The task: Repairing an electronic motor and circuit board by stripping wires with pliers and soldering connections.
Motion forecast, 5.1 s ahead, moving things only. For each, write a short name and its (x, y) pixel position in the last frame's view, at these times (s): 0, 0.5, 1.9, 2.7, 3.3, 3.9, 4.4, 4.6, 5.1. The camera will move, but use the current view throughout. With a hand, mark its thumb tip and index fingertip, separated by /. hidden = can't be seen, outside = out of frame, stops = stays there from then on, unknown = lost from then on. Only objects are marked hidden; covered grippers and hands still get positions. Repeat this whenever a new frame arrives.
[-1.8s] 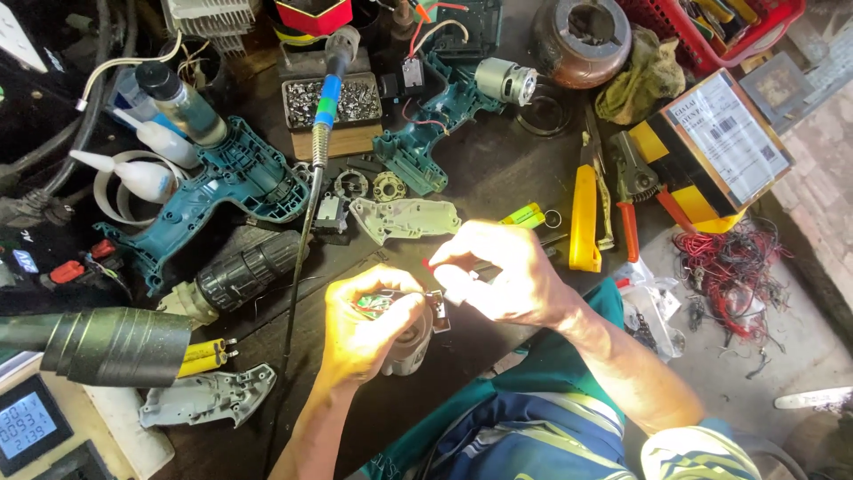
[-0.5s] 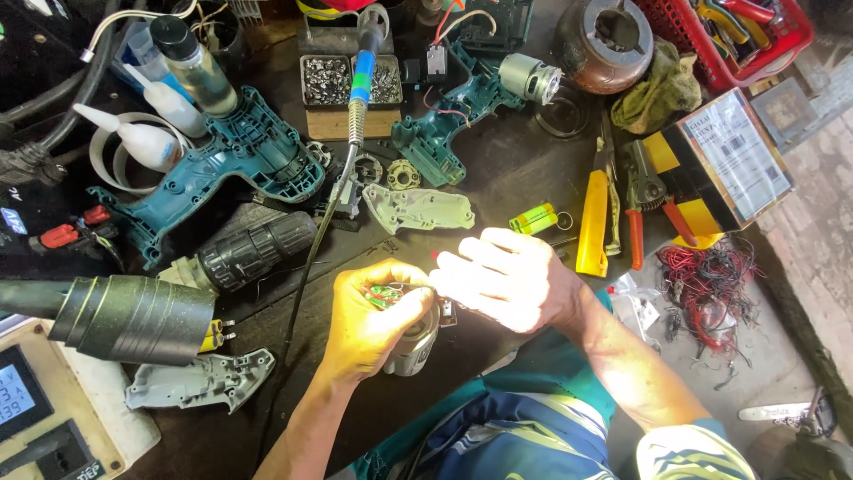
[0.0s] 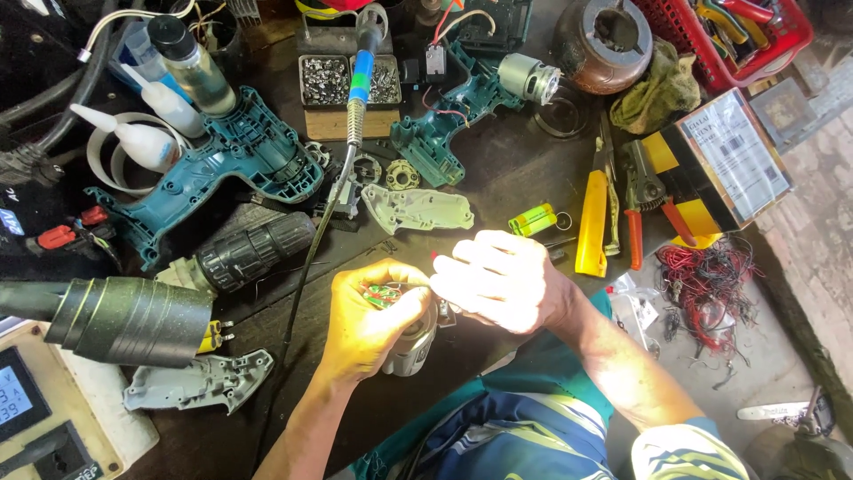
left hand: (427, 294)/(424, 275) (429, 296)/(425, 277) (423, 302)/(427, 287) (424, 300)/(425, 290) (424, 300)/(424, 289) (428, 303)/(428, 294) stops
right hand: (443, 307)/(436, 287) (444, 308)/(432, 281) (444, 309)/(438, 299) (445, 283)/(442, 274) (440, 309)/(436, 298) (445, 272)/(443, 270) (448, 305)/(443, 293) (449, 307)/(446, 300) (440, 290)/(440, 289)

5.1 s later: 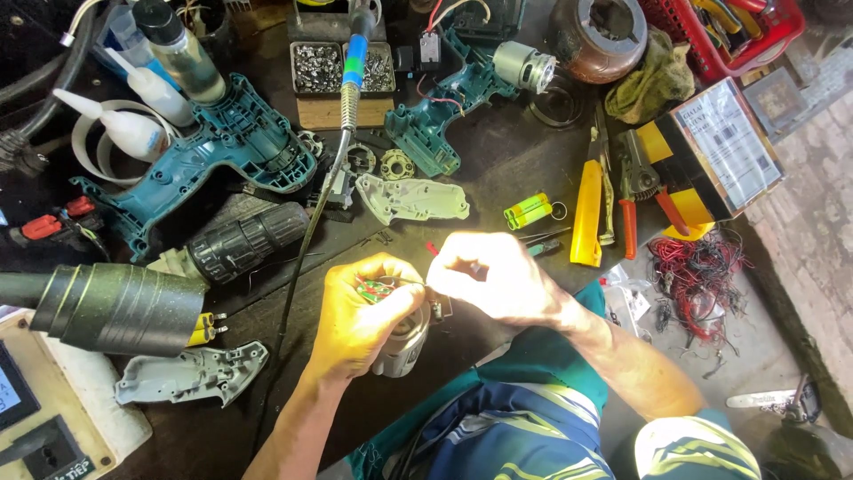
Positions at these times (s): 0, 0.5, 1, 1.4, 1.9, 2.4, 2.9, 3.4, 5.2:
left hand: (423, 294)/(423, 287) (431, 295)/(430, 287) (430, 303)/(431, 296) (428, 298)/(428, 293) (428, 301)/(430, 294) (435, 304)/(435, 296) (435, 305)/(437, 301) (432, 306)/(433, 301) (384, 315)/(362, 309)
right hand: (436, 281)/(436, 280) (435, 301)/(432, 288) (435, 286)/(441, 295) (448, 302)/(444, 287) (442, 304)/(439, 296) (449, 284)/(446, 275) (436, 311)/(433, 295) (463, 281)/(456, 266) (699, 33)/(701, 28)

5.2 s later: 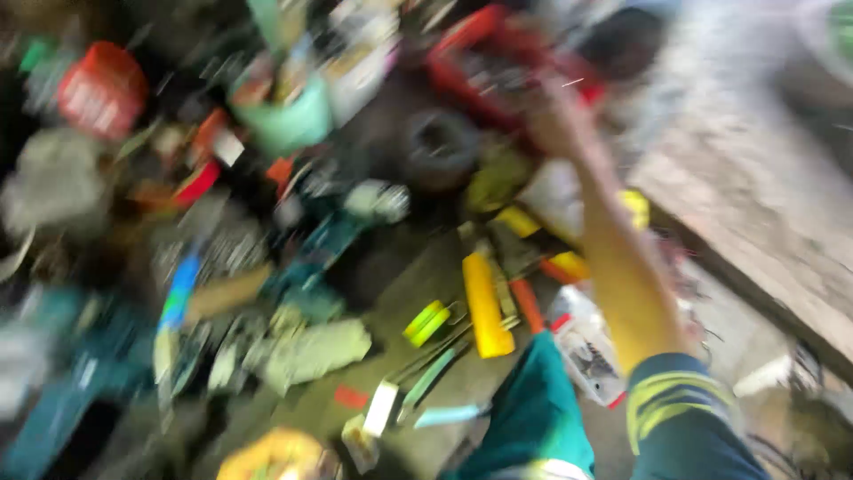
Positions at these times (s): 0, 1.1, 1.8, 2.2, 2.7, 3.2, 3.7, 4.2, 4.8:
long-nose pliers with green and yellow handles: hidden (508, 340) (409, 408) (415, 405) (416, 414) (426, 429) (416, 404) (420, 414) (410, 418)
left hand: outside (333, 460)/(336, 458) (343, 459)/(340, 442) (345, 462)/(342, 444) (353, 468)/(351, 454) outside/(349, 471) (343, 466)/(344, 459) stops
right hand: (533, 110)/(534, 105) (521, 373)/(502, 351) (426, 385)/(434, 387) (433, 382)/(437, 384) (437, 405)/(441, 395) (451, 447)/(449, 439) (440, 395)/(441, 384) (441, 394)/(449, 393) (431, 395)/(438, 396)

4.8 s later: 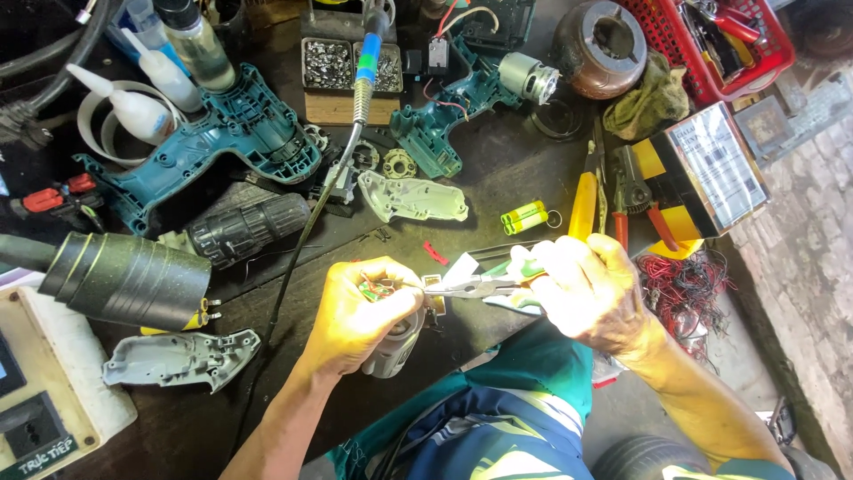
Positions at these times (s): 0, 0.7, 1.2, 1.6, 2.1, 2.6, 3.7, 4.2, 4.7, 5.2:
small motor assembly in grey housing with circuit board and wires: (395, 336) (394, 329) (388, 363) (389, 374) (385, 388) outside (405, 371) (397, 356) stops
long-nose pliers with green and yellow handles: (498, 284) (538, 248) (604, 183) stops
soldering iron with blue handle: (368, 64) (368, 64) (368, 64) (368, 64) (368, 64) (368, 64) (599, 342) (572, 359) (561, 360) (554, 359)
small cutters with teal handles: (501, 296) (501, 296) (501, 296) (501, 296) (536, 256) (553, 241) stops
left hand: (423, 299)/(429, 292) (429, 295)/(421, 291) (407, 377)/(387, 291) (410, 404)/(354, 302) (406, 401)/(340, 321) outside/(320, 409) (432, 383)/(385, 302) (415, 330)/(392, 296) (424, 322)/(413, 315) (412, 318)/(412, 315)
right hand: (530, 270)/(533, 275) (559, 266)/(542, 263) (600, 196)/(622, 203) (499, 309)/(514, 287) (515, 255)/(540, 240) (354, 88)/(401, 15) (633, 363)/(618, 342) (588, 376)/(581, 366) (582, 376)/(571, 366) (569, 372)/(562, 361)

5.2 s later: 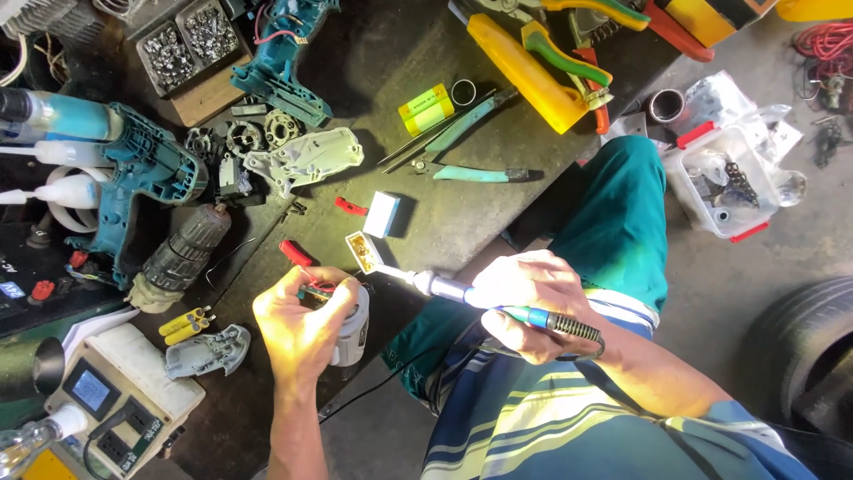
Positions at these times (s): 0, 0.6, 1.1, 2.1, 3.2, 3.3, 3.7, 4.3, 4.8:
soldering iron with blue handle: (480, 299) (480, 297) (478, 303) (466, 300) (458, 302) (457, 302) (497, 269) (480, 243) (484, 236)
left hand: (351, 283)/(346, 282) (380, 329)/(302, 274) (371, 332)/(302, 286) (374, 323)/(318, 278) (370, 328)/(318, 274) (370, 328)/(318, 274) (364, 346)/(304, 294) (368, 336)/(315, 291) (375, 330)/(322, 285)
right hand: (495, 311)/(487, 300) (496, 309)/(483, 293) (491, 319)/(488, 305) (474, 315)/(476, 298) (458, 323)/(457, 300) (459, 323)/(457, 299) (528, 271)/(508, 258) (501, 231)/(488, 241) (507, 224)/(485, 235)

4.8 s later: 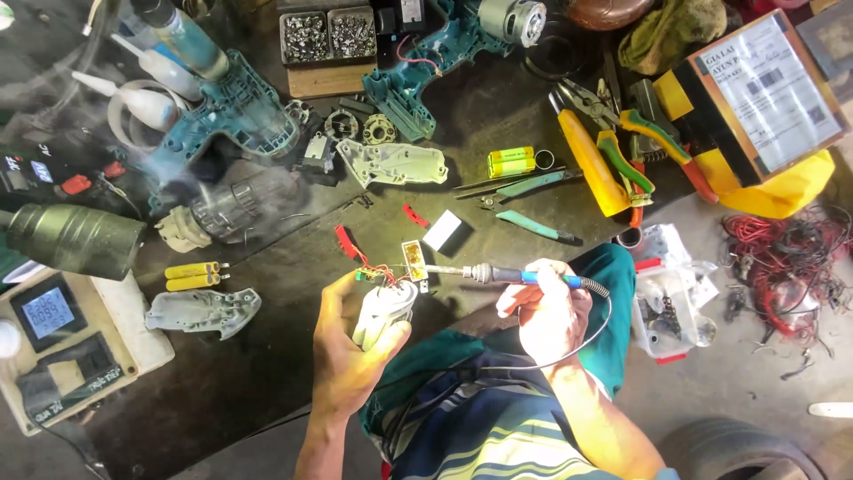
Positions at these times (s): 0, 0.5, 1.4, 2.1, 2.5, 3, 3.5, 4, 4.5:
soldering iron with blue handle: (524, 276) (525, 276) (531, 302) (513, 344) (509, 344) (505, 343) (550, 303) (521, 290) (522, 293)
left hand: (407, 330)/(366, 275) (407, 328)/(367, 275) (413, 335)/(358, 281) (418, 335)/(359, 284) (418, 334)/(359, 283) (416, 336)/(363, 284) (412, 339)/(359, 287) stops
right hand: (547, 271)/(526, 275) (547, 270)/(530, 276) (554, 312)/(543, 302) (520, 355)/(523, 340) (516, 352)/(519, 336) (512, 353)/(513, 340) (569, 311)/(557, 300) (542, 291)/(525, 287) (544, 293)/(523, 290)

